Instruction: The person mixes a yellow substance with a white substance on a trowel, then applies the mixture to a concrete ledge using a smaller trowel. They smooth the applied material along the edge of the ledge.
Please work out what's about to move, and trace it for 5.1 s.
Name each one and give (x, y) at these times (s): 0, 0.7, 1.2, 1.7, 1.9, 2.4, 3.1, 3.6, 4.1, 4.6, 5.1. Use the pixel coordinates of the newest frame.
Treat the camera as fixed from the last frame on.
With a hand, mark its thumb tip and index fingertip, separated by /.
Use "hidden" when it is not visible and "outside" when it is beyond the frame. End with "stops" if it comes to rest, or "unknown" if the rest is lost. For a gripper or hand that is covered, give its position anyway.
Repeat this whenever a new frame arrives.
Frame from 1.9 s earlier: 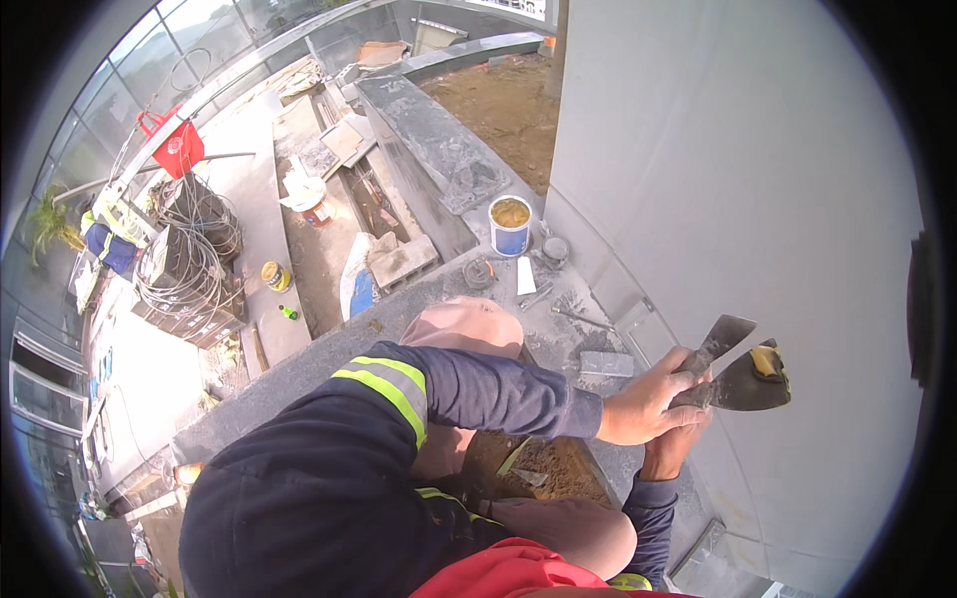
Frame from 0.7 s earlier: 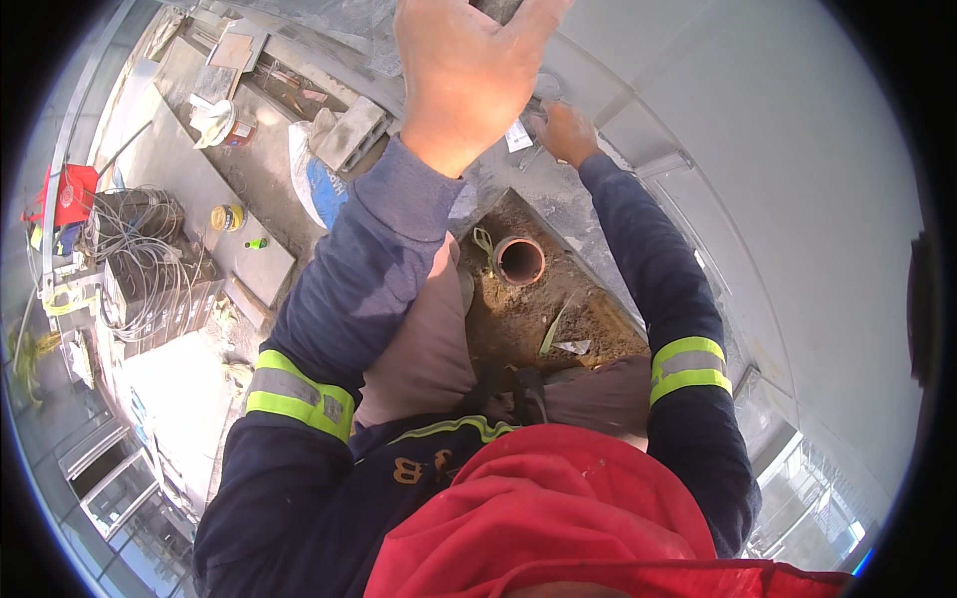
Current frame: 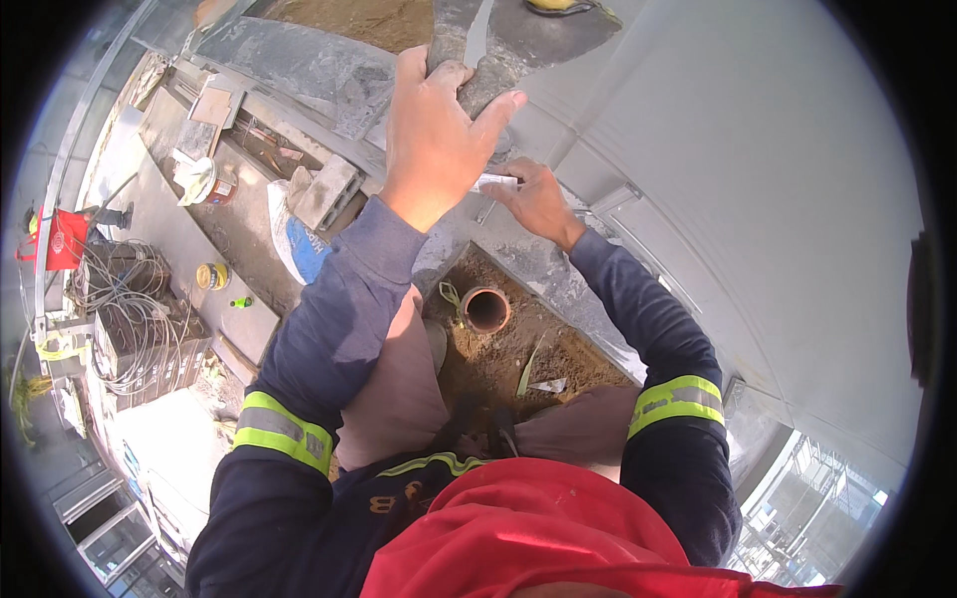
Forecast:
wide metal trowel: (531, 33) (685, 276) (682, 275) (682, 278) (681, 278) (683, 281) (648, 169) (670, 231) (714, 300) (737, 274) (749, 315)
narrow putty knife: (452, 27) (680, 227) (686, 229) (691, 231) (692, 233) (687, 229) (655, 196) (626, 169) (676, 257) (740, 357) (751, 363)
white squeeze tube with dark nozzle: (498, 181) (819, 473) (747, 334) (731, 318) (728, 319) (797, 537) (636, 284) (588, 228) (538, 179) stops
left hand: (523, 101)/(470, 72) (628, 296)/(624, 259) (632, 299)/(634, 261) (634, 303)/(627, 274) (631, 303)/(629, 267) (633, 301)/(627, 266) (592, 202)/(566, 158) (618, 279)/(588, 222) (668, 337)/(653, 292) (693, 321)/(695, 292) (698, 364)/(717, 337)
right hand: (495, 188)/(499, 176) (803, 506)/(838, 476) (741, 338)/(759, 334) (734, 323)/(734, 319) (730, 323)/(734, 316) (774, 560)/(808, 548) (657, 293)/(651, 287) (598, 290)/(564, 265) (649, 323)/(636, 310) (726, 396)/(704, 379) (737, 398)/(718, 375)

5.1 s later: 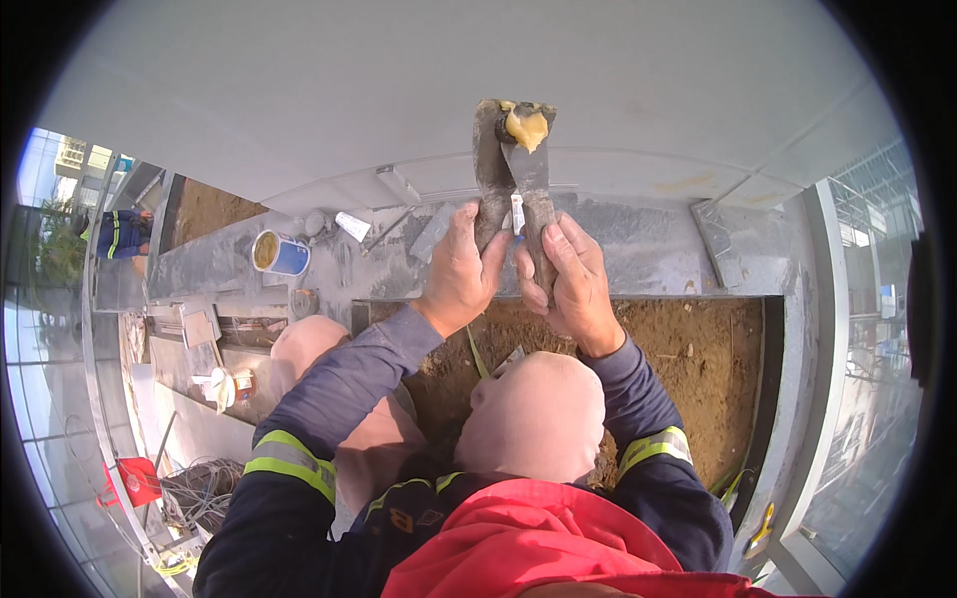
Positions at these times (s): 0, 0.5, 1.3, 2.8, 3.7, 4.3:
wide metal trowel: (493, 149) (485, 184) (492, 218) (479, 165) (488, 226) (498, 223)
narrow putty knife: (532, 179) (524, 183) (516, 216) (575, 206) (532, 225) (543, 211)
left hand: (504, 238)/(480, 201) (481, 249)/(465, 219) (476, 276)/(465, 253) (445, 232)/(435, 208) (467, 260)/(456, 249) (474, 260)/(463, 253)
right hand: (553, 225)/(520, 227) (579, 242)/(561, 200) (572, 260)/(555, 220) (616, 251)/(575, 255) (587, 255)/(569, 215) (593, 261)/(575, 226)

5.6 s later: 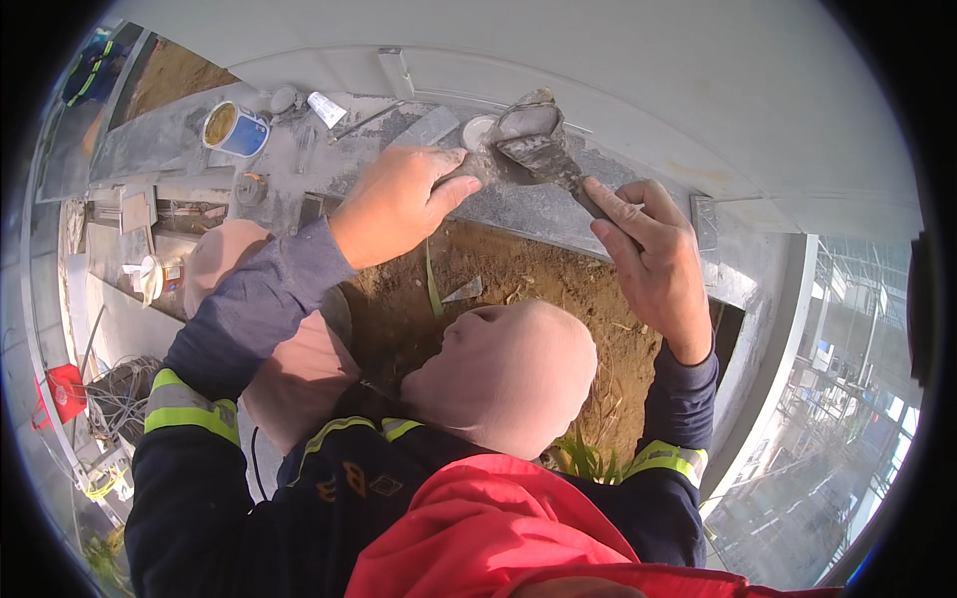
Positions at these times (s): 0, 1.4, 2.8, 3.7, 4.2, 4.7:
wide metal trowel: (519, 142) (561, 134) (558, 113) (525, 153) (533, 154) (530, 139)
narrow putty knife: (550, 161) (644, 126) (609, 145) (576, 156) (574, 150) (595, 147)
left hand: (477, 182)/(460, 160) (490, 168)/(466, 200) (519, 195)/(513, 159) (500, 204)/(481, 165) (497, 206)/(481, 167) (487, 198)/(466, 155)
right hand: (613, 216)/(611, 170) (672, 189)/(664, 143) (632, 190)/(577, 201) (608, 225)/(612, 181) (616, 226)/(620, 180) (607, 231)/(608, 184)

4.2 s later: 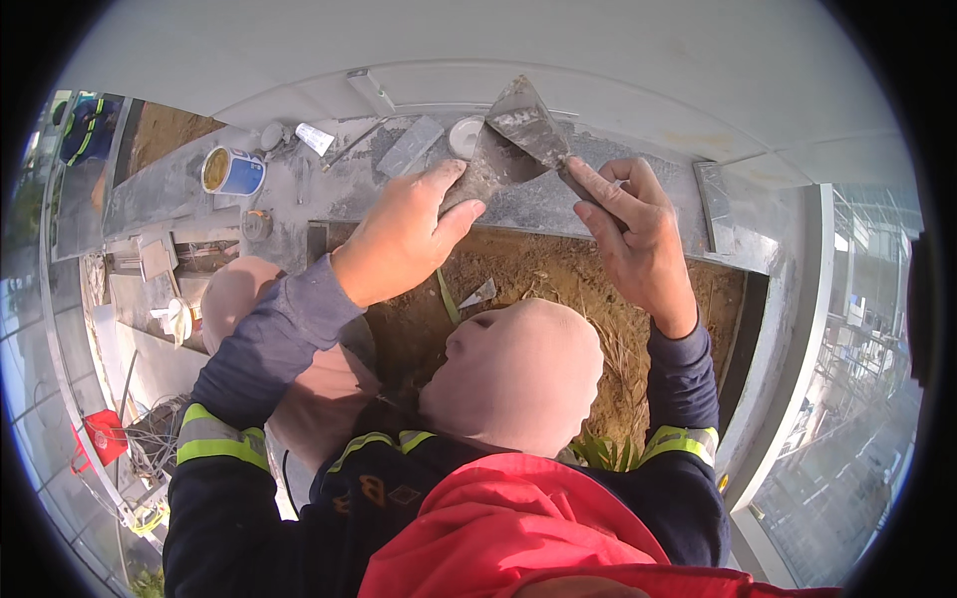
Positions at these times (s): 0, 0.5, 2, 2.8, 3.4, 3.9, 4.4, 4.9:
wide metal trowel: (504, 149) (497, 135) (492, 43) (502, 129) (498, 141) (490, 138) (528, 149) (502, 86)
narrow putty knife: (541, 138) (562, 129) (543, 129) (564, 123) (543, 139) (535, 134) (591, 120) (616, 124)
left hand: (475, 209)/(456, 173) (463, 203)/(439, 163) (488, 150)/(464, 127) (474, 191)/(453, 158) (477, 197)/(454, 165) (473, 193)/(458, 158) (465, 175)/(462, 198) (458, 153)/(445, 126)
right hand: (602, 208)/(594, 159) (592, 215)/(581, 166) (587, 189)/(540, 164) (589, 209)/(577, 159) (593, 207)/(584, 154) (593, 199)/(582, 152) (629, 165)/(621, 123) (648, 196)/(650, 160)

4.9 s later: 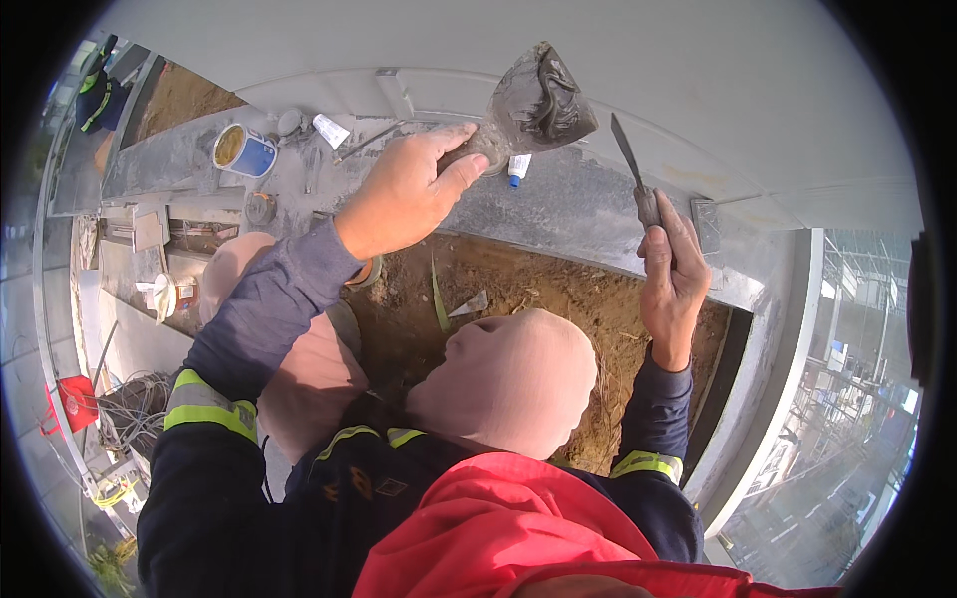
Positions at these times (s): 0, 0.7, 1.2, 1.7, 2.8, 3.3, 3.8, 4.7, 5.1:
wide metal trowel: (532, 108) (528, 121) (519, 137) (565, 169) (514, 123) (506, 78) (428, 93) (412, 119) (428, 135)
narrow putty knife: (630, 157) (564, 150) (556, 160) (621, 144) (609, 175) (598, 219) (726, 339) (726, 310) (727, 313)
left hand: (484, 164)/(472, 137) (485, 171)/(472, 132) (479, 182)/(467, 161) (501, 198)/(485, 205) (466, 158)/(444, 132) (442, 133)/(435, 113) (394, 135)/(388, 135) (381, 153)/(369, 156) (396, 166)/(387, 166)
right hand: (651, 227)/(656, 194) (622, 223)/(619, 181) (616, 227)/(611, 179) (654, 194)/(648, 151) (639, 243)/(649, 187) (625, 262)/(627, 224) (711, 342)/(716, 335) (719, 309)/(723, 313) (716, 312)/(721, 314)

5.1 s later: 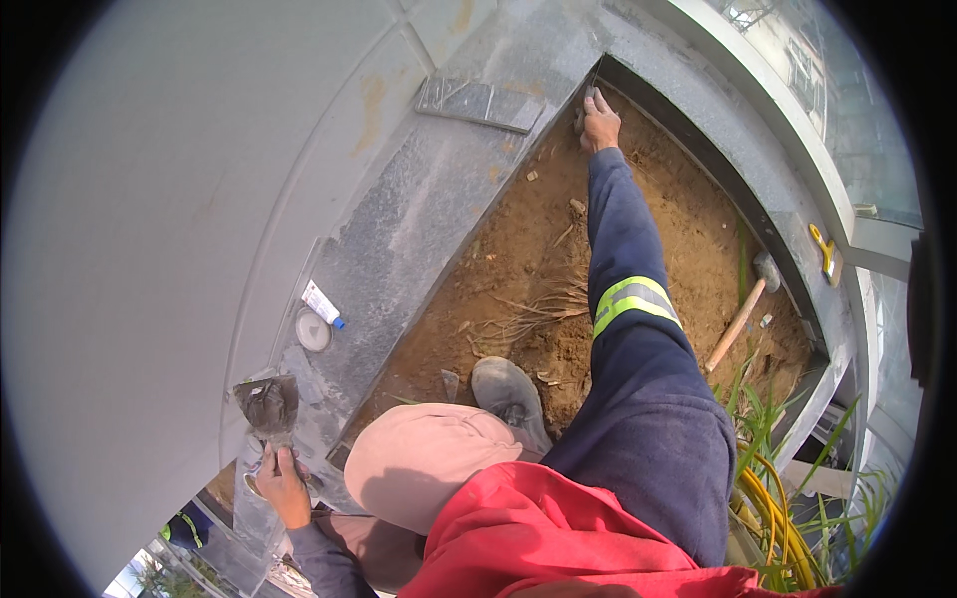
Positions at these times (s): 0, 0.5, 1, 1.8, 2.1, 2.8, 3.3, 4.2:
wide metal trowel: (269, 410) (270, 421) (279, 418) (281, 421) (287, 420) (281, 430) (286, 431) (281, 437)
narrow putty knife: (592, 81) (593, 80) (590, 83) (594, 90) (595, 84) (615, 77) (597, 69) (606, 76)
left hand: (282, 448)/(285, 444) (285, 458)/(285, 454) (291, 457)/(290, 452) (294, 459)/(291, 452) (298, 458)/(295, 450) (295, 468)/(287, 459) stops
right hand: (585, 95)/(591, 87) (585, 98)/(590, 87) (583, 104)/(587, 94) (588, 113)/(592, 102) (588, 97)/(596, 87) (620, 93)/(625, 87) (604, 78)/(609, 81) (612, 93)/(611, 85)

